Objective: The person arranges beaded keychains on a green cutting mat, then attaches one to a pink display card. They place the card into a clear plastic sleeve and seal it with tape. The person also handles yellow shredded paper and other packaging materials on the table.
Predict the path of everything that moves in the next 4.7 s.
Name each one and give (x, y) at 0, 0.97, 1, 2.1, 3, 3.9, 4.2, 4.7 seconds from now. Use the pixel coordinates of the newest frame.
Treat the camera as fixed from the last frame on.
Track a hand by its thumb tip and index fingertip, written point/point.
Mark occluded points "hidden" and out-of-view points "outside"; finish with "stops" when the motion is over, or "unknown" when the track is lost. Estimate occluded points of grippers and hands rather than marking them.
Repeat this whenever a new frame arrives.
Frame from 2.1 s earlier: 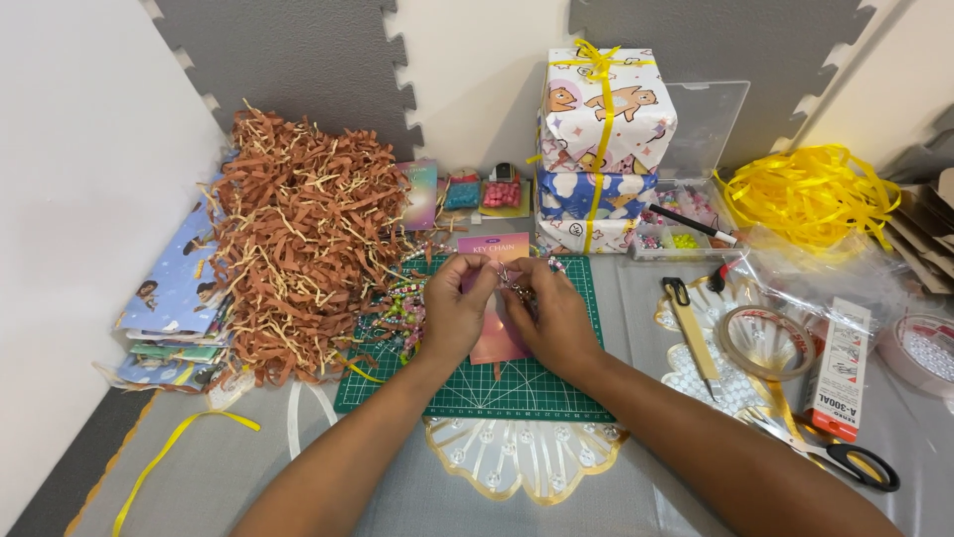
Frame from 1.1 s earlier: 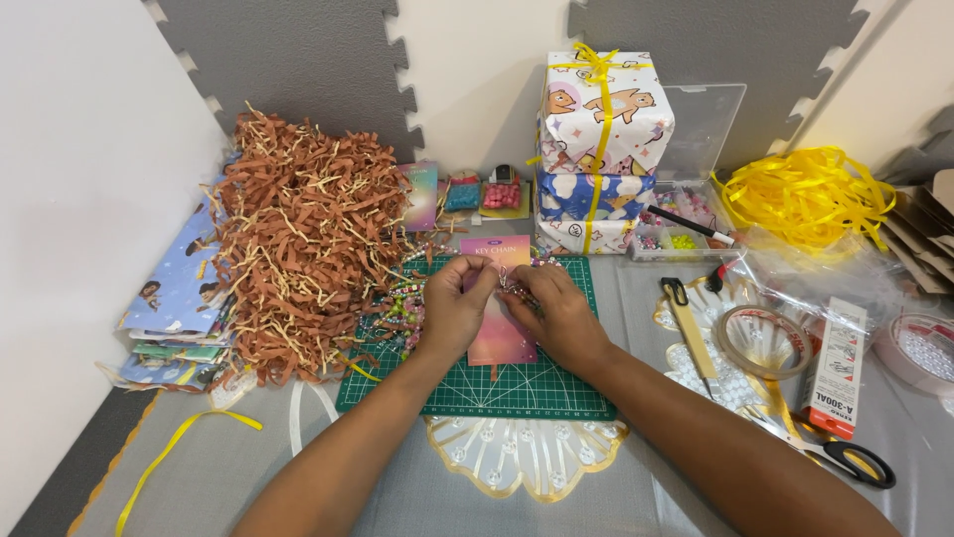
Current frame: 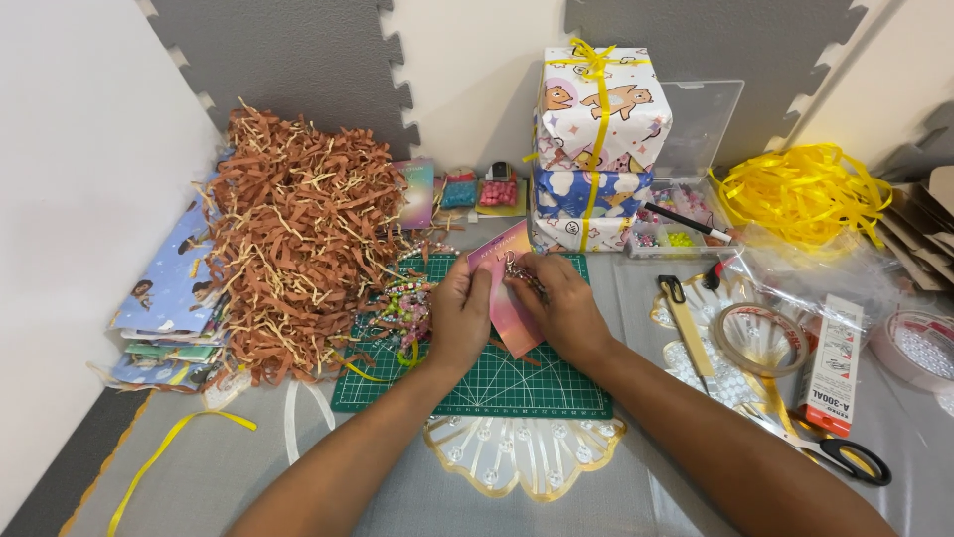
pink keychain display card: (511, 289) (509, 295) (509, 294) (494, 276) (507, 303) (515, 306) (518, 306) (514, 292)
beaded keychain with silver clasp: (523, 276) (513, 280) (513, 279) (489, 306) (501, 333) (516, 334) (521, 332) (517, 318)
left hand: (482, 272)/(500, 267) (478, 272)/(490, 269) (477, 272)/(489, 270) (487, 260)/(482, 263) (512, 268)/(509, 282) (502, 270)/(502, 279) (504, 277)/(507, 288) (493, 268)/(497, 276)
right hand: (513, 278)/(519, 262) (504, 286)/(506, 268) (504, 286)/(506, 268) (514, 284)/(511, 284) (497, 281)/(502, 282) (503, 283)/(507, 292) (505, 279)/(509, 288) (516, 272)/(520, 268)

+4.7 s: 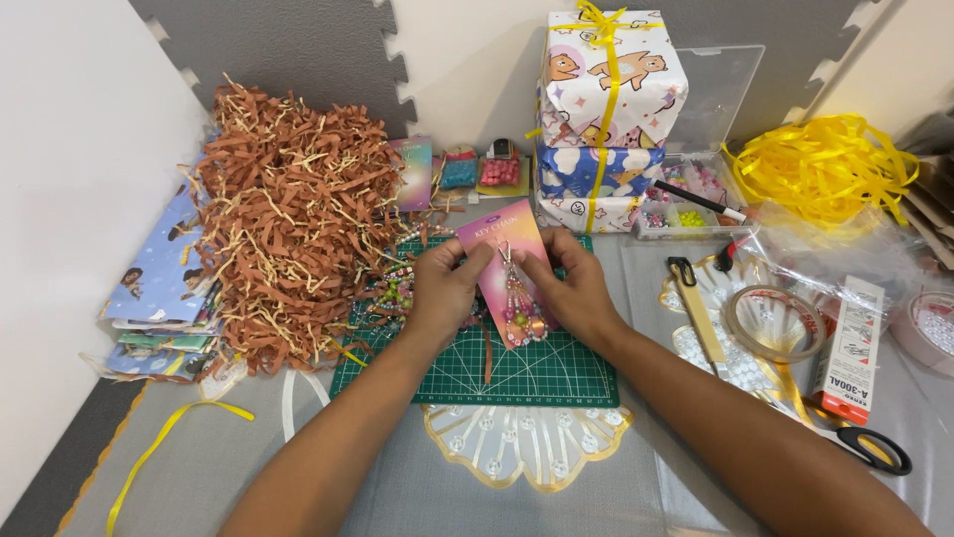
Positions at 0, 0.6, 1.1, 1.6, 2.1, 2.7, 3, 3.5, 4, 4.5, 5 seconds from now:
pink keychain display card: (514, 276) (511, 269) (513, 273) (513, 276) (512, 279) (510, 281) (514, 283) (484, 234) (593, 156) (520, 251) (543, 236)
beaded keychain with silver clasp: (517, 303) (520, 290) (527, 299) (527, 303) (521, 303) (522, 307) (523, 315) (487, 268) (586, 193) (530, 272) (547, 259)
bunch of colorful beaded keychains: (389, 291) (389, 291) (389, 291) (389, 291) (389, 291) (389, 291) (389, 291) (389, 291) (389, 291) (397, 277) (442, 288)
left hand: (492, 250)/(497, 259) (488, 247)/(492, 256) (494, 253)/(499, 255) (500, 251)/(502, 259) (493, 259)/(494, 270) (499, 255)/(498, 270) (498, 259)/(506, 241) (477, 216)/(464, 194) (553, 315)/(562, 273) (504, 298)/(496, 260) (442, 295)/(452, 276)
right hand: (516, 255)/(520, 250) (515, 261)/(520, 250) (523, 257)/(522, 255) (517, 258)/(522, 253) (518, 259)/(521, 253) (513, 262)/(518, 247) (502, 273)/(521, 258) (508, 263)/(523, 221) (617, 159)/(601, 177) (539, 239)/(531, 255) (570, 231)/(560, 248)

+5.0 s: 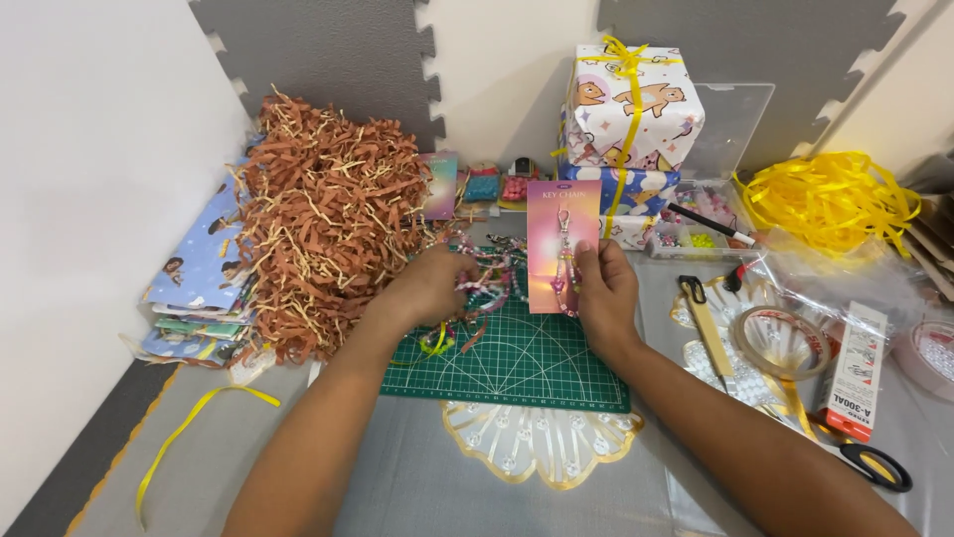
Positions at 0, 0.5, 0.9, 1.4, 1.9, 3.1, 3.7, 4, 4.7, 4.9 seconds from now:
pink keychain display card: (562, 248) (558, 250) (557, 251) (543, 257) (528, 279) (505, 305) stops
beaded keychain with silver clasp: (565, 270) (559, 272) (558, 273) (545, 284) (533, 304) (521, 324) stops
bunch of colorful beaded keychains: (465, 291) (467, 280) (471, 291) (422, 305) stops
pile of clear plastic sleeves: (832, 277) (832, 277) (832, 277) (832, 277) (832, 277) (820, 286) (823, 269) (830, 269) (813, 259) (834, 257)
left hand: (462, 300)/(472, 283) (455, 233)/(481, 214) (447, 318)/(454, 303) (527, 280)/(520, 260) (495, 279)/(504, 303) (512, 310)/(493, 259) (510, 314)/(492, 262) (513, 314)/(492, 263) (648, 322)/(660, 310) (736, 303)/(761, 298)
right hand: (588, 245)/(578, 260) (580, 246)/(569, 261) (580, 247)/(569, 262) (572, 256)/(559, 259) (562, 322)/(568, 291) (778, 268)/(801, 257) (860, 237)/(861, 235) (807, 263)/(820, 253) (863, 222)/(867, 221) (838, 228)/(852, 225)

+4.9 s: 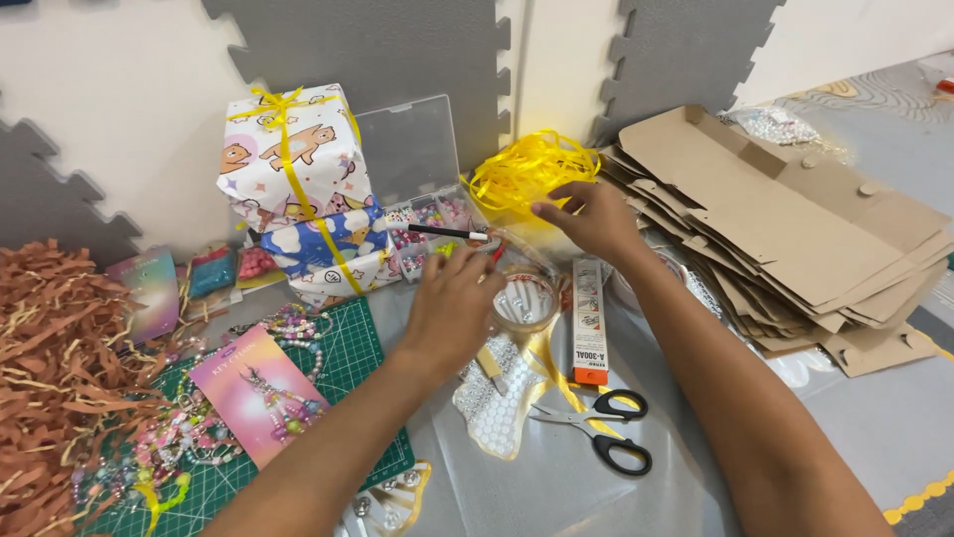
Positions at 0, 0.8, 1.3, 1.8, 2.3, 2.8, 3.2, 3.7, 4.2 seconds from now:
single clear plastic sleeve: hidden hidden hidden hidden (549, 217) (552, 213) (525, 216) (546, 219) (317, 333)
pile of clear plastic sleeves: (543, 231) (550, 200) (553, 207) (566, 200) (568, 202) (565, 210) (550, 226) (553, 208) (488, 289)
left hand: (487, 301)/(503, 289) (550, 241)/(550, 236) (552, 258)/(555, 239) (540, 230)/(539, 226) (528, 209)/(521, 192) (515, 197)/(521, 188) (485, 170)/(498, 159) (533, 140)/(558, 131) (251, 354)/(265, 306)
right hand: (538, 205)/(551, 197) (571, 186)/(574, 187) (578, 197)/(579, 193) (612, 168)/(616, 175) (621, 173)/(626, 162) (600, 187)/(609, 179) (556, 247)/(559, 216) (532, 255)/(550, 215) (438, 231)/(403, 254)

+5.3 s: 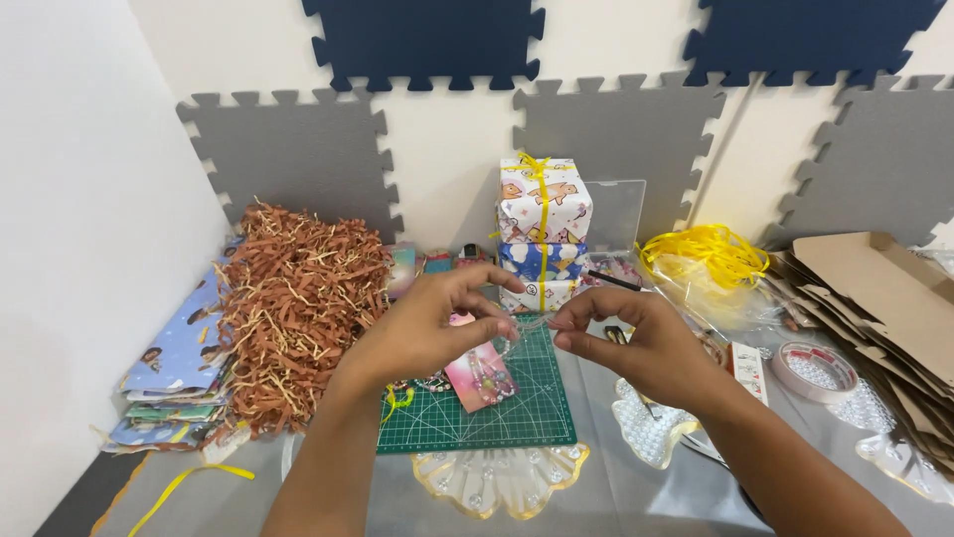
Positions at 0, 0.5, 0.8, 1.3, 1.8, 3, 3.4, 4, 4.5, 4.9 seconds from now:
pink keychain display card: (477, 370) (477, 370) (477, 370) (477, 370) (477, 370) (477, 370) (472, 364) (513, 349) (564, 313) (550, 290)
beaded keychain with silver clasp: (486, 377) (486, 377) (486, 377) (486, 377) (486, 377) (486, 377) (486, 376) (509, 371) (546, 338) (527, 317)
single clear plastic sleeve: (525, 346) (530, 376) (528, 379) (531, 370) (523, 358) (433, 357) (391, 384) (405, 372) (442, 385) (450, 385)
left hand: (504, 331)/(527, 299) (528, 300)/(540, 327) (533, 320)/(548, 329) (527, 329)/(538, 314) (531, 344)/(529, 271) (450, 308)/(427, 337) (422, 342)/(408, 351) (436, 334)/(433, 363) (464, 351)/(458, 356) (479, 360)/(482, 358)
right hand: (562, 345)/(554, 327) (557, 331)/(552, 317) (557, 330)/(551, 321) (562, 323)/(562, 307) (560, 327)/(557, 316) (501, 291)/(499, 296) (464, 335)/(455, 313) (523, 317)/(520, 308) (576, 289)/(569, 269) (574, 277)/(565, 266)

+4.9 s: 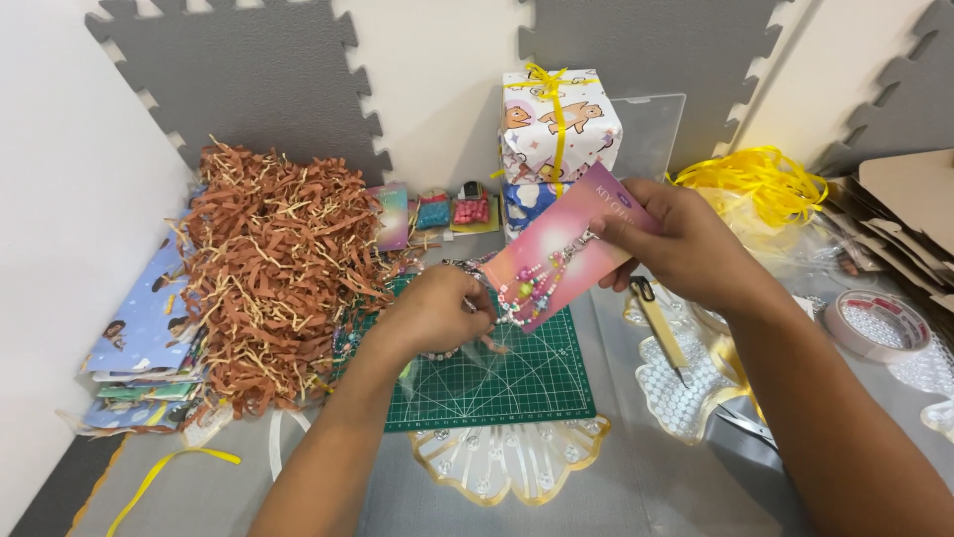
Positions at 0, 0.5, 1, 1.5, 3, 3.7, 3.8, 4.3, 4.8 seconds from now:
pink keychain display card: (571, 246) (536, 251) (534, 250) (531, 254) (537, 248) (537, 265) (542, 261) (546, 261) (538, 276)
beaded keychain with silver clasp: (543, 279) (529, 286) (528, 286) (525, 290) (542, 282) (548, 299) (551, 294) (556, 302) (560, 310)
single clear plastic sleeve: (453, 358) (455, 357) (454, 355) (453, 336) (486, 340) (504, 356) (506, 355) (516, 361) (537, 381)
left hand: (486, 329)/(489, 324) (486, 307)/(488, 306) (482, 298)/(475, 293) (469, 274)/(478, 269) (506, 315)/(517, 265) (524, 324)/(531, 279) (525, 323)/(531, 290) (534, 327)/(548, 279) (557, 356)/(568, 278)
right hand: (601, 230)/(589, 215) (585, 235)/(581, 221) (587, 234)/(585, 218) (585, 236)/(582, 217) (581, 213)/(586, 212) (572, 227)/(583, 205) (577, 220)/(590, 198) (577, 220)/(590, 202) (564, 229)/(589, 209)

